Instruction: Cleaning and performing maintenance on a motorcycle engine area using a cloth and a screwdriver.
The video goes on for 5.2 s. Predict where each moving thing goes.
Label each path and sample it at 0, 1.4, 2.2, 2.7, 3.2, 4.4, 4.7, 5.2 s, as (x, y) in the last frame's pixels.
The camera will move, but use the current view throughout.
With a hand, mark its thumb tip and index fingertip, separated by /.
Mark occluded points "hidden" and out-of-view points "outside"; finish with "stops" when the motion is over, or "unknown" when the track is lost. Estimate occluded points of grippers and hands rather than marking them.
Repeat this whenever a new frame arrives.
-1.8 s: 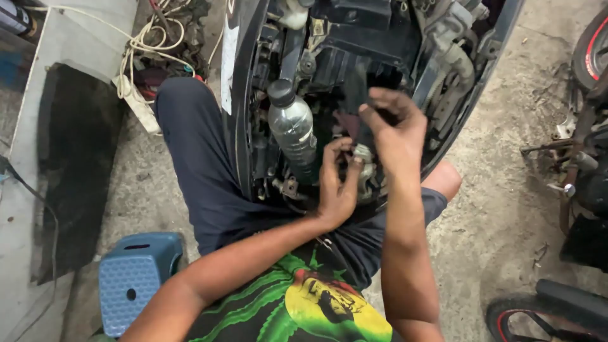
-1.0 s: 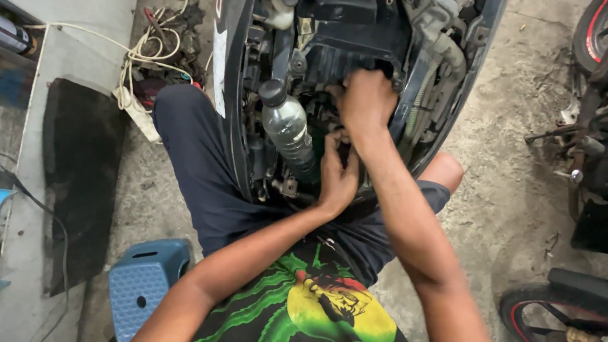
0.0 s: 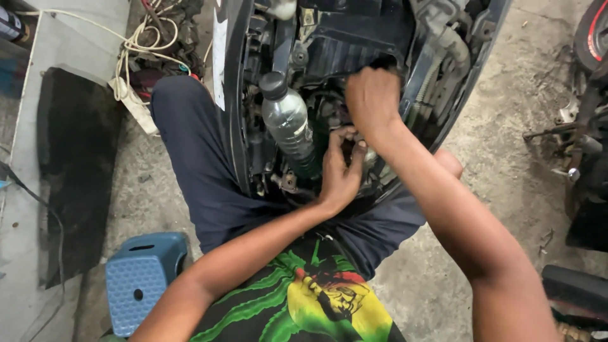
dark green patchwork rag: (346, 123) (353, 123) (354, 128) (357, 129) (350, 131) (358, 134) (342, 91) (344, 142)
left hand: (360, 144)/(355, 134) (358, 139)/(354, 127) (361, 141)/(356, 128) (362, 145)/(357, 130) (360, 145)/(353, 131) (369, 155)/(354, 127) (370, 170)/(348, 138) (355, 142)/(339, 126)
right hand: (364, 88)/(357, 102) (339, 79)/(342, 70) (342, 74)/(356, 89) (336, 79)/(344, 78) (333, 79)/(359, 86) (378, 104)/(375, 108) (343, 81)/(341, 80) (315, 78)/(332, 36)

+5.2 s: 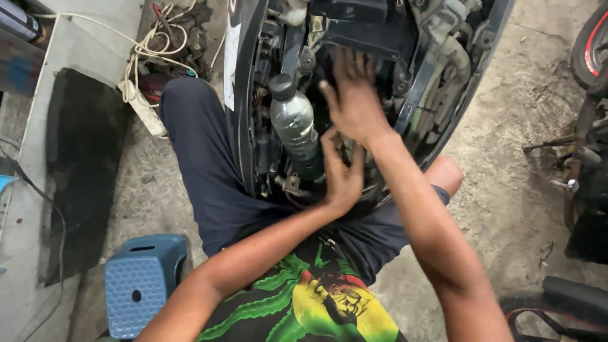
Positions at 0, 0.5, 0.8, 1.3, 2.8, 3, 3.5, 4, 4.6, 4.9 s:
dark green patchwork rag: (348, 144) (351, 111) (350, 121) (347, 125) hidden hidden hidden hidden hidden hidden
left hand: (358, 144)/(343, 128) (348, 129)/(336, 116) (357, 135)/(338, 115) (352, 136)/(336, 118) (349, 141)/(344, 128) (348, 144)/(335, 132) (343, 145)/(330, 134) (344, 143)/(334, 131) (345, 147)/(338, 135) (347, 147)/(329, 133)
right hand: (321, 81)/(338, 43) (329, 73)/(329, 71) (318, 88)/(324, 78) (318, 72)/(321, 71) (308, 103)/(316, 100) (306, 96)/(308, 98) (329, 73)/(327, 58) (317, 71)/(319, 58) (320, 99)/(315, 92) (299, 80)/(300, 72)

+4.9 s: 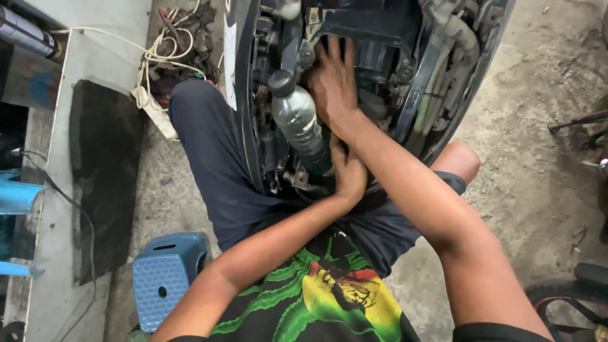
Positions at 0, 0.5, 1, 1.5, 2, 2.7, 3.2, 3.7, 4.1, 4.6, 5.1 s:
dark green patchwork rag: hidden hidden hidden (395, 143) (443, 139) (412, 78) (391, 99) (395, 101) (398, 102) (392, 27) hidden
left hand: (356, 139)/(337, 126) (357, 144)/(336, 127) (359, 141)/(345, 123) (381, 154)/(383, 124) (411, 160)/(414, 148) (391, 107)/(389, 92) (372, 128)/(380, 112) (384, 122)/(388, 99) (387, 161)/(386, 132) (380, 141)/(363, 106) (362, 152)/(343, 126)
right hand: (303, 75)/(303, 66) (334, 60)/(332, 28) (332, 75)/(324, 37) (425, 120)/(425, 121) (495, 91)/(505, 82) (432, 68)/(441, 60) (409, 78)/(436, 43) (396, 64)/(433, 29) (390, 107)/(415, 82) (378, 62)/(383, 36) (319, 79)/(325, 44)

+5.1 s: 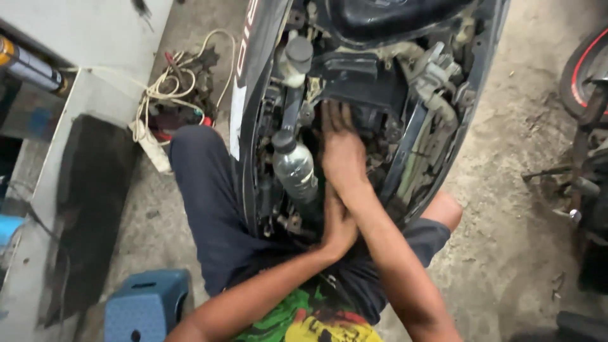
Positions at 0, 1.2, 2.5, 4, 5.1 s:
dark green patchwork rag: hidden (373, 120) (405, 149) (396, 160) (390, 175)
left hand: (355, 201)/(337, 175) (371, 188)/(362, 160) (397, 166)/(395, 150) (390, 119)/(389, 121) (281, 139)/(316, 133)
right hand: (317, 133)/(324, 104) (378, 94)/(382, 84) (410, 156)/(436, 127) (411, 141)/(413, 123) (467, 127)/(463, 131)

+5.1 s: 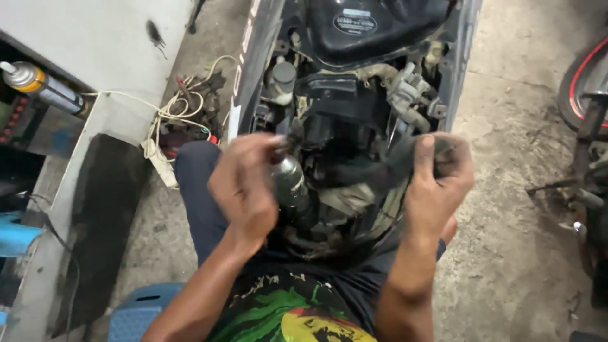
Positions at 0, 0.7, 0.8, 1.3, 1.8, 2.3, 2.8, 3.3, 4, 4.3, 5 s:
clear plastic bottle with green liquid: (290, 185) (317, 183) (327, 187) (320, 232) (293, 244) (295, 242) (289, 244) (130, 217) (217, 225) (323, 260) (305, 249)
dark green patchwork rag: (356, 179) (367, 181) (376, 182) (382, 189) (369, 205) (368, 201) (363, 200) (367, 187) (372, 192) (394, 210) (384, 211)
left hand: (252, 147)/(285, 142) (337, 188)/(311, 156) (345, 196)/(326, 159) (371, 230)/(361, 182) (367, 232)/(340, 189) (357, 232)/(344, 191) (350, 233)/(338, 192) (131, 204)/(66, 174) (250, 232)/(250, 189) (370, 255)/(363, 236) (372, 249)/(353, 196)
right hand: (428, 135)/(426, 138) (394, 121)/(402, 130) (400, 119)/(408, 132) (408, 154)/(399, 164) (386, 158)/(378, 167) (386, 157)/(378, 166) (385, 155)/(378, 165) (418, 155)/(416, 166) (438, 165)/(435, 185) (431, 195)/(423, 204) (412, 180)/(401, 189)

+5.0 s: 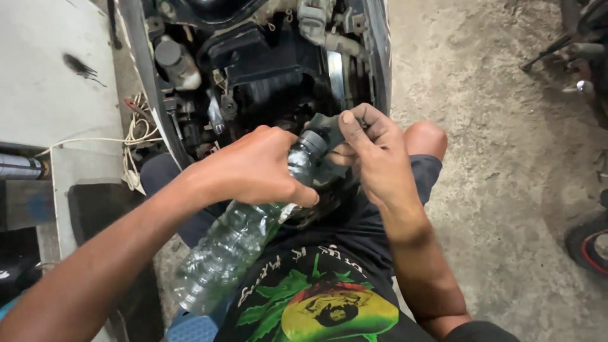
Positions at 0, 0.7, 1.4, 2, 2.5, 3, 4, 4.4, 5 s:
clear plastic bottle with green liquid: (249, 226) (60, 224) (134, 207) (164, 219) (163, 229) (112, 208) stops
dark green patchwork rag: (330, 157) (321, 125) (287, 120) (295, 121) (294, 131) (283, 117) (281, 68) (280, 54) (300, 58)
left hand: (318, 202)/(296, 152) (40, 205)/(16, 212) (211, 221)/(191, 229) (192, 229)/(174, 234) (169, 216)/(152, 220) (150, 224)/(122, 222) (243, 23)/(257, 22) (245, 12)/(240, 44) (287, 29)/(295, 25)
right hand: (347, 113)/(340, 127) (367, 85)/(367, 100) (340, 87)/(340, 98) (346, 86)/(346, 98) (347, 88)/(347, 101) (352, 67)/(335, 82) outside outside outside

